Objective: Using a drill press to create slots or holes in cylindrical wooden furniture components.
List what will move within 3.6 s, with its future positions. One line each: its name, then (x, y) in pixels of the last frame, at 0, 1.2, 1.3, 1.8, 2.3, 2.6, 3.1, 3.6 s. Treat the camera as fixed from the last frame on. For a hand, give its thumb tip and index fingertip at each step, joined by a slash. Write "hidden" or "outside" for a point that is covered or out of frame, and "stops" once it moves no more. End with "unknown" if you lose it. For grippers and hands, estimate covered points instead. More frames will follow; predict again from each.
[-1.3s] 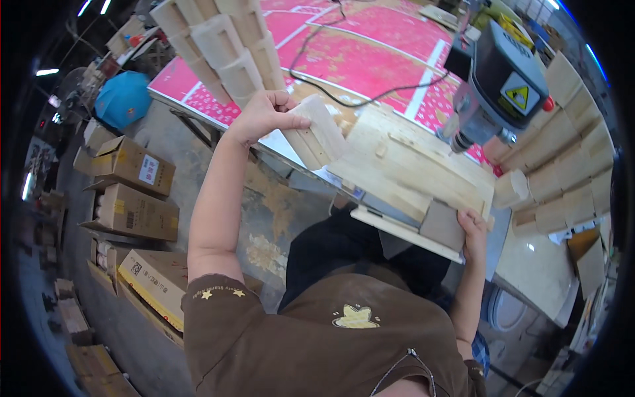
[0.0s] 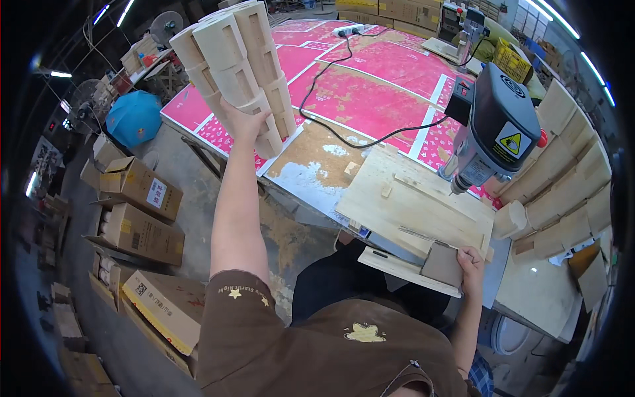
wooden jig with grey pad: (417, 266) (418, 265) (417, 266) (410, 272) (406, 274) (405, 277) (417, 275) (442, 242)
left hand: (271, 108)/(229, 92) (274, 124)/(232, 106) (274, 127)/(227, 110) (286, 142)/(240, 143) (277, 132)/(239, 131) (275, 135)/(230, 136) (219, 129)/(198, 128) (220, 193)/(210, 189)
right hand: (459, 252)/(457, 253) (463, 251)/(460, 250) (462, 252)/(460, 251) (451, 253)/(452, 253) (449, 259)/(449, 259) (447, 263)/(448, 263) (473, 280)/(474, 270) (483, 260)/(487, 247)

